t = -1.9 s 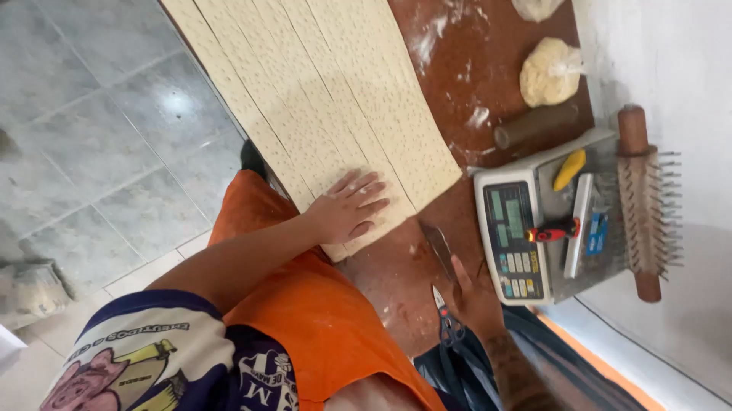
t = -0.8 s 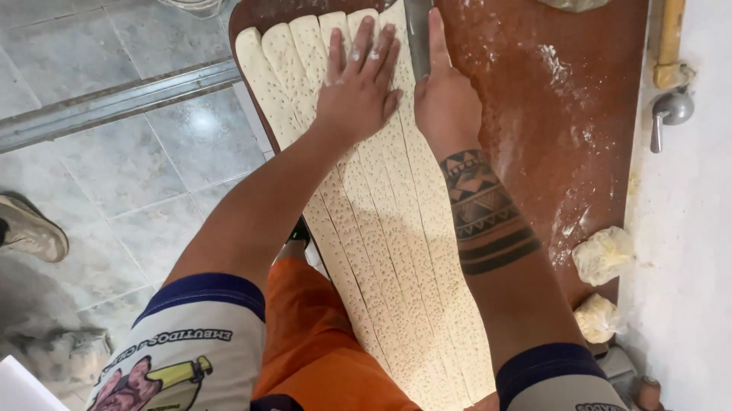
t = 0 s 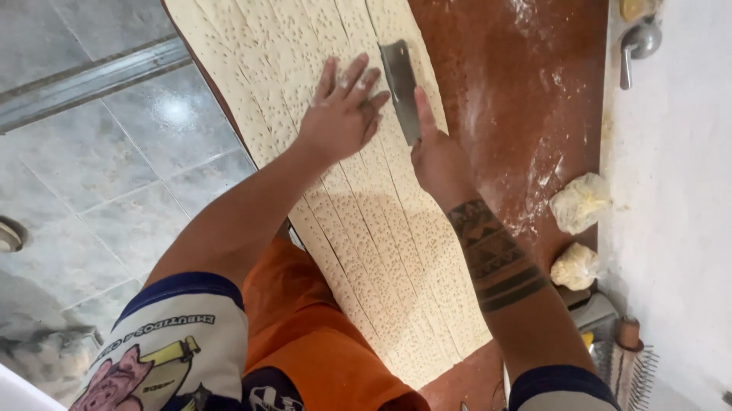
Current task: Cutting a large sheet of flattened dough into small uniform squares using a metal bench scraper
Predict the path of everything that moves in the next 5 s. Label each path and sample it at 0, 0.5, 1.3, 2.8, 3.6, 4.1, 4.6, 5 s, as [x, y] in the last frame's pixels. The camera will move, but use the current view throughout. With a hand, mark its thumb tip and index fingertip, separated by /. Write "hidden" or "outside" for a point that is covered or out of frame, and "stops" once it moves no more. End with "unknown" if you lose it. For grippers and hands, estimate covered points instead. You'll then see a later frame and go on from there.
metal cleaver with wooden handle: [401, 94] [427, 205] [453, 301] [471, 350] [467, 295] [406, 27] outside [414, 43]
left hand: [381, 117]/[389, 95] [405, 210]/[411, 181] [438, 337]/[445, 309] [452, 373]/[462, 359] [356, 246]/[357, 223] [391, 37]/outside [394, 21]/outside [403, 105]/[408, 60]
right hand: [418, 143]/[424, 88] [440, 240]/[446, 203] [461, 327]/[466, 299] [480, 377]/[484, 358] [459, 329]/[480, 302] [418, 78]/[432, 13] [419, 51]/outside [430, 103]/[438, 43]

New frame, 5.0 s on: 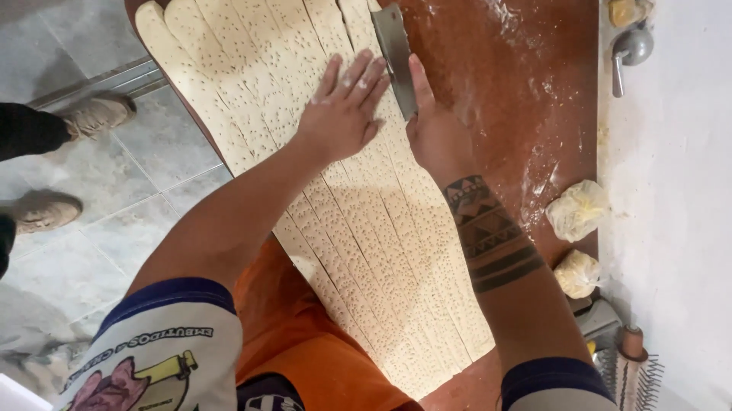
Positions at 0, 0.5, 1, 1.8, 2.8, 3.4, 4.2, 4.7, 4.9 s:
metal cleaver with wooden handle: [395, 59] [420, 154] [439, 229] [466, 313] [484, 346] [489, 364] [480, 329] [441, 142] [431, 118]
left hand: [387, 122]/[390, 76] [397, 178]/[405, 146] [424, 249]/[420, 212] [446, 323]/[450, 298] [465, 377]/[476, 358] [464, 376]/[471, 358] [404, 294]/[410, 274] [419, 150]/[411, 105] [418, 146]/[409, 102]
right hand: [415, 117]/[418, 58] [437, 196]/[442, 152] [454, 260]/[455, 229] [477, 343]/[480, 311] [495, 373]/[496, 348] [501, 394]/[502, 373] [478, 362]/[496, 337] [455, 177]/[465, 135] [444, 147]/[449, 103]

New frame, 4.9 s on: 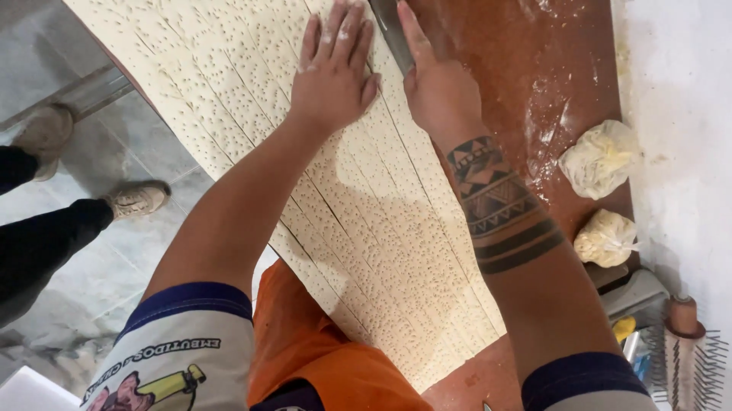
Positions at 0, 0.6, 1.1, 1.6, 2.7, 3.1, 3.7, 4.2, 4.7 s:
metal cleaver with wooden handle: [391, 31] [406, 81] [443, 171] [473, 247] [512, 320] [516, 334] [499, 397] [503, 372] [511, 364]
dough trimming scrap: hidden hidden [377, 88] [377, 88] [377, 88] [377, 88] [484, 249] [553, 375] outside
left hand: [381, 71]/[368, 20] [401, 124]/[399, 82] [418, 194]/[427, 160] [453, 269]/[453, 234] [493, 347]/[505, 330] [490, 347]/[502, 332] [480, 267]/[498, 250] [555, 376]/[555, 374] outside
right hand: [413, 70]/[408, 5] [435, 138]/[434, 82] [470, 224]/[467, 176] [497, 295]/[497, 260] [534, 365]/[536, 336] [534, 382]/[536, 353] outside [493, 409]/[511, 393] [504, 404]/[548, 392]

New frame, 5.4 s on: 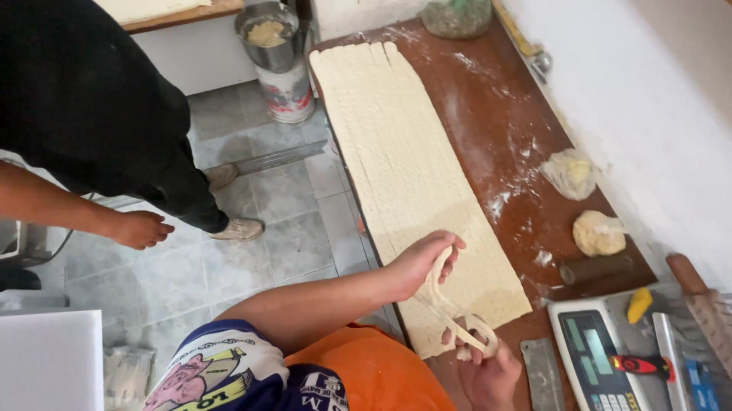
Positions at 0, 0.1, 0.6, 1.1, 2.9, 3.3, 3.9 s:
dough trimming scrap: [455, 308] [421, 303] [275, 239] [296, 161] hidden hidden hidden
left hand: [451, 236]/[462, 250] [421, 254]/[440, 283] [272, 220]/[287, 226] [283, 111]/[277, 140] [351, 52]/[352, 40] [356, 61]/[350, 71] [328, 70]/[324, 62]
right hand: [499, 347]/[477, 365] [438, 317]/[438, 315] [286, 249]/[289, 250] [315, 176]/[302, 171] unknown

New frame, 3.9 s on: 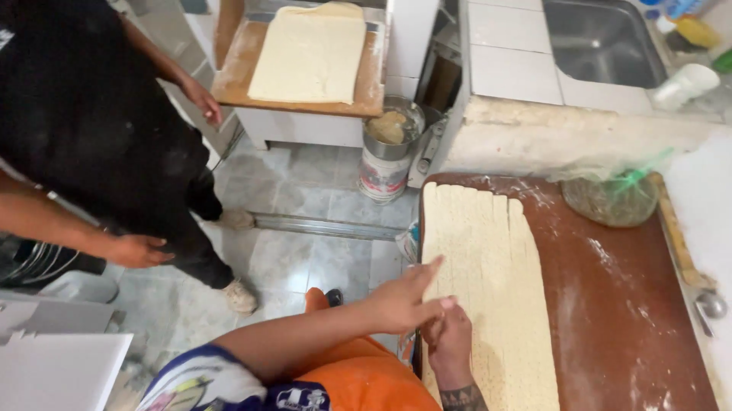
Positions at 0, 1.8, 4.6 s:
left hand: [447, 299]/[441, 258] [267, 257]/[265, 268] [424, 181]/[422, 174]

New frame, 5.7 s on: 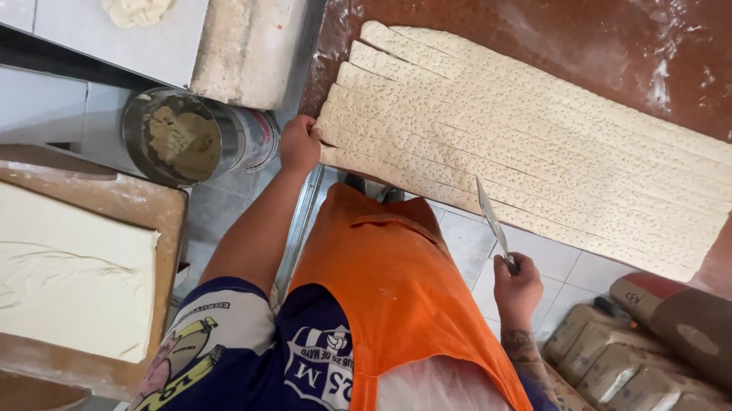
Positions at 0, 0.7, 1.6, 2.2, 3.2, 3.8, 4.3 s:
metal cleaver with wooden handle: [493, 219] [504, 216] [362, 167] [392, 209] [391, 227] [368, 165] [356, 44]
left hand: [320, 130]/[314, 124] [323, 168]/[314, 126] [363, 50]/[343, 41] [349, 66]/[346, 36] [352, 31]/[350, 28] [335, 107]/[335, 69] [319, 157]/[327, 112]
right hand: [498, 258]/[510, 257] [501, 249]/[494, 257] [335, 206]/[348, 194] [365, 242]/[370, 232] [364, 257]/[368, 247] [350, 202]/[382, 179] [348, 81]/[373, 43]

